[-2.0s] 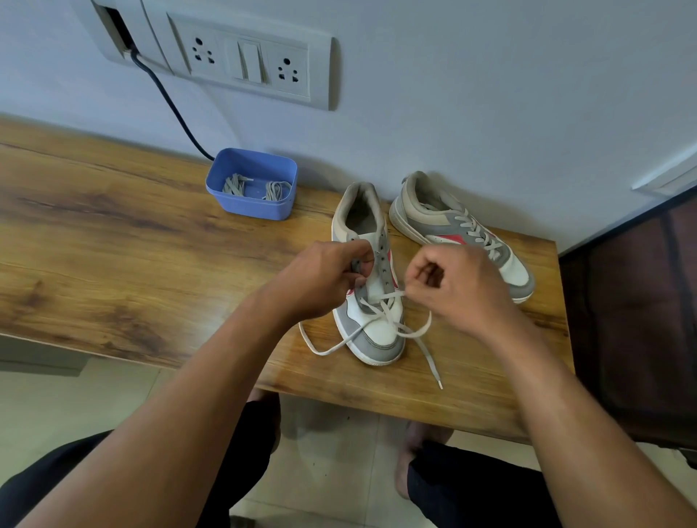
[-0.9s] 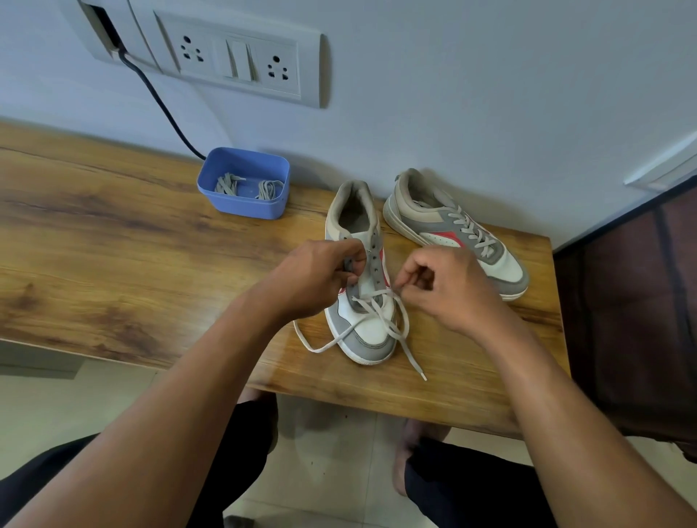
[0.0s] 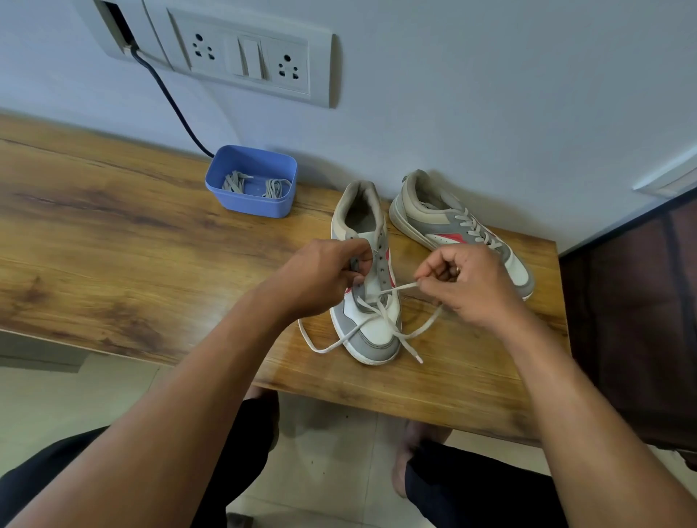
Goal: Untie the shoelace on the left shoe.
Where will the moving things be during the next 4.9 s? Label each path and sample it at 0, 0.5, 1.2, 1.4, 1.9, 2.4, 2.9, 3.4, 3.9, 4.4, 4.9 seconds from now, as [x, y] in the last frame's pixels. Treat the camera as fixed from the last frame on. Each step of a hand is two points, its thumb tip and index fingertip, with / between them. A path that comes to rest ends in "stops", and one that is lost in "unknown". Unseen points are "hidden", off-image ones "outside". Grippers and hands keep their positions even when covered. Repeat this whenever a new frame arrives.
white shoelace: [382, 311] [380, 313] [383, 311] [386, 309] [389, 307] [392, 324] [384, 316] [392, 312] stops
left hand: [354, 274]/[365, 270] [355, 275]/[366, 271] [355, 277]/[365, 272] [355, 275]/[364, 272] [356, 274]/[365, 271] [365, 275]/[370, 266] [374, 280]/[388, 271] [372, 279]/[386, 270] [374, 279]/[386, 269] [375, 279]/[387, 270] [369, 282]/[385, 270]
right hand: [415, 285]/[416, 277] [402, 297]/[400, 289] [398, 295]/[397, 290] [419, 282]/[421, 281] [453, 264]/[456, 263] [423, 306]/[437, 309] [394, 304]/[403, 314] [409, 295]/[415, 290] [394, 294]/[395, 286] [415, 287]/[417, 287] [407, 299]/[410, 290]

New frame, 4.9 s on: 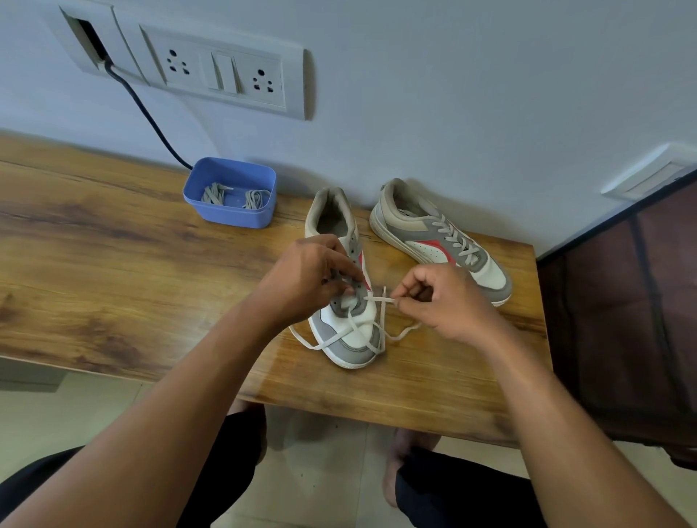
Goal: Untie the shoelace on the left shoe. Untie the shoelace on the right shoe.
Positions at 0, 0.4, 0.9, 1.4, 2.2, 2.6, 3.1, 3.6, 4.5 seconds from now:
white shoelace: [370, 322] [366, 322] [366, 320] [366, 314] [359, 316] [366, 314] [370, 319] [359, 318] [295, 313]
left hand: [348, 289]/[363, 278] [348, 289]/[363, 277] [347, 289]/[364, 278] [350, 290]/[363, 278] [349, 290]/[364, 278] [346, 290]/[364, 278] [348, 288]/[363, 276] [274, 284]/[299, 272] [303, 311]/[302, 304]
right hand: [386, 305]/[388, 297] [376, 309]/[376, 297] [383, 313]/[381, 306] [383, 305]/[385, 295] [367, 313]/[369, 297] [378, 309]/[381, 303] [411, 290]/[410, 288] [408, 350]/[397, 296] [293, 335]/[296, 289]

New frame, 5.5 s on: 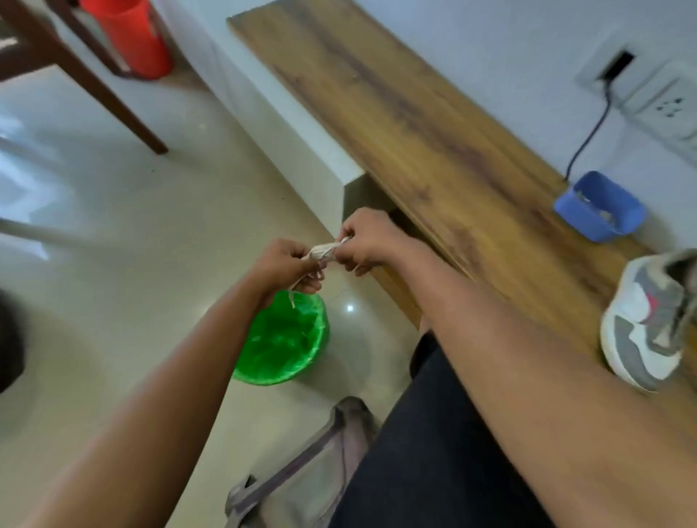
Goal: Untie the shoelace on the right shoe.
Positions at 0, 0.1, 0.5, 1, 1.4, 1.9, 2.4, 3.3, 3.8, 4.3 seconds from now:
grey and white sneaker: [651, 318] [651, 318] [651, 318] [651, 318] [651, 318] [651, 318] [657, 309] [664, 308] stops
grey and white sneaker: outside outside outside outside outside outside outside outside [669, 410] [663, 392]
white shoelace: [322, 254] [298, 273] [275, 339] [275, 339] hidden hidden hidden hidden hidden hidden
white shoelace: outside outside outside outside outside outside outside outside outside [659, 384]
left hand: [322, 266]/[320, 271] [294, 290]/[294, 293] [247, 332]/[251, 329] [266, 295]/[261, 295] [409, 234]/[408, 240] [691, 314]/[680, 320] outside outside outside outside
right hand: [338, 257]/[339, 255] [309, 281]/[312, 280] [308, 318]/[296, 304] [326, 273]/[322, 272] [466, 247]/[460, 250] outside outside outside outside outside

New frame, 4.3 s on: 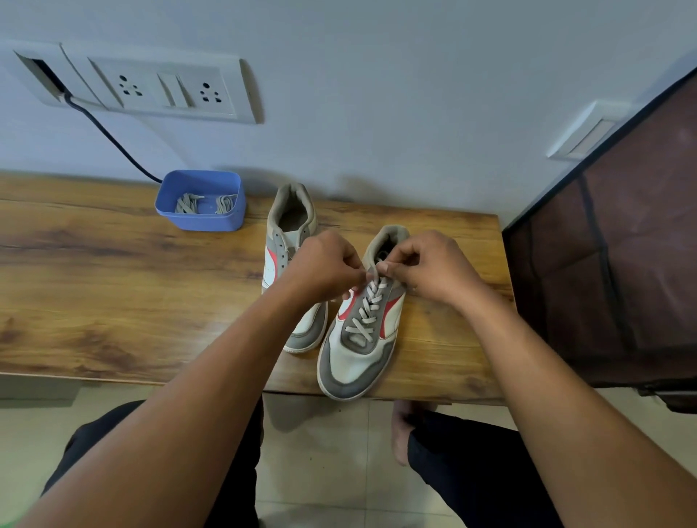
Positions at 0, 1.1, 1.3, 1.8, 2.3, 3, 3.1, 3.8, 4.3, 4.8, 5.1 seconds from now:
white shoelace: [367, 304] [367, 310] [366, 311] [364, 310] [365, 311] [365, 313] [364, 314] [361, 317] [357, 319] [364, 316] [365, 313]
left hand: [370, 273]/[359, 283] [370, 282]/[357, 291] [362, 294]/[355, 301] [356, 290]/[348, 301] [361, 283]/[346, 297] [361, 290]/[346, 303] [367, 282]/[349, 294] [349, 307]/[340, 310] [330, 321]/[318, 322] [345, 284]/[369, 262] [354, 283]/[361, 265]
right hand: [376, 270]/[385, 273] [370, 271]/[376, 275] [367, 273]/[374, 275] [364, 275]/[371, 277] [363, 274]/[370, 277] [361, 275]/[369, 277] [361, 274]/[370, 276] [362, 279]/[368, 278] [365, 272]/[369, 273] [382, 315]/[380, 281] [381, 306]/[374, 280]

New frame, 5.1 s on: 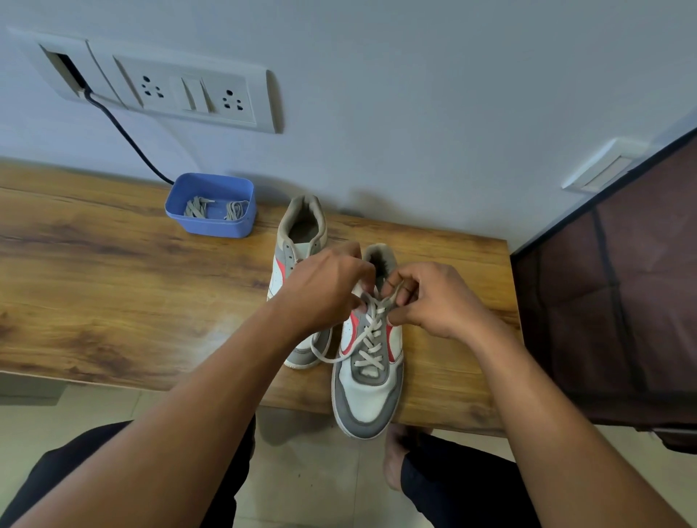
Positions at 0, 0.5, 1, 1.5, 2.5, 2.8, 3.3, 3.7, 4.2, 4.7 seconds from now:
grey and white sneaker: [369, 342] [385, 333] stops
white shoelace: [369, 331] [379, 324] [378, 324] [377, 322] [381, 320] stops
left hand: [363, 301]/[371, 284] [367, 293]/[391, 271] stops
right hand: [389, 327]/[384, 300] [384, 297]/[396, 300] [380, 292]/[388, 306] [384, 296]/[387, 306] [399, 290]/[402, 297] [402, 289]/[403, 293] [396, 292]/[397, 290] [396, 293]/[395, 291] [410, 289]/[409, 290] [402, 293]/[402, 294]

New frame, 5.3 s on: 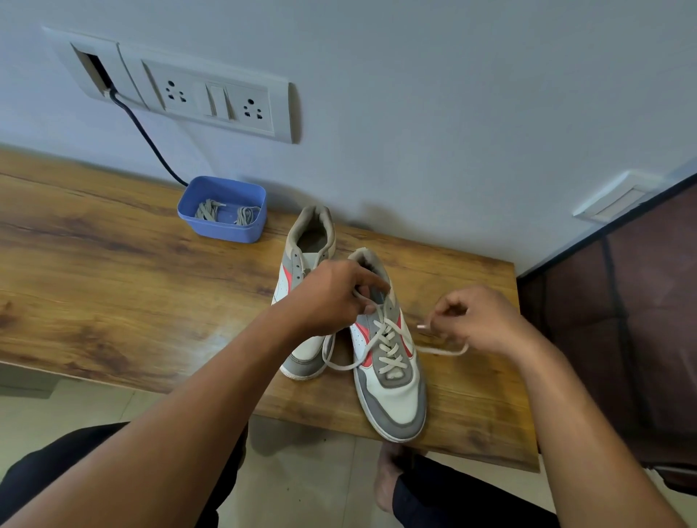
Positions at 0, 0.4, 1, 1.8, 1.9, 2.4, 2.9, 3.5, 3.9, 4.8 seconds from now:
white shoelace: [388, 340] [390, 333] [383, 339] [380, 341] [379, 341] [378, 346] [376, 346] [374, 351] [373, 354] [367, 354]
left hand: [370, 305]/[391, 286] [377, 302]/[367, 309] [379, 319]/[370, 325] [375, 325]/[367, 332] [378, 319]/[367, 326] [366, 333]/[359, 339] [365, 324]/[361, 329] [366, 330]/[357, 338] [358, 337]/[355, 348] [366, 332]/[353, 340]
right hand: [426, 324]/[425, 321] [399, 315]/[393, 293] [392, 304]/[396, 304] [386, 306]/[390, 305] [385, 305]/[389, 305] [384, 307]/[387, 306] [380, 306]/[387, 307] [379, 309]/[381, 308] stops

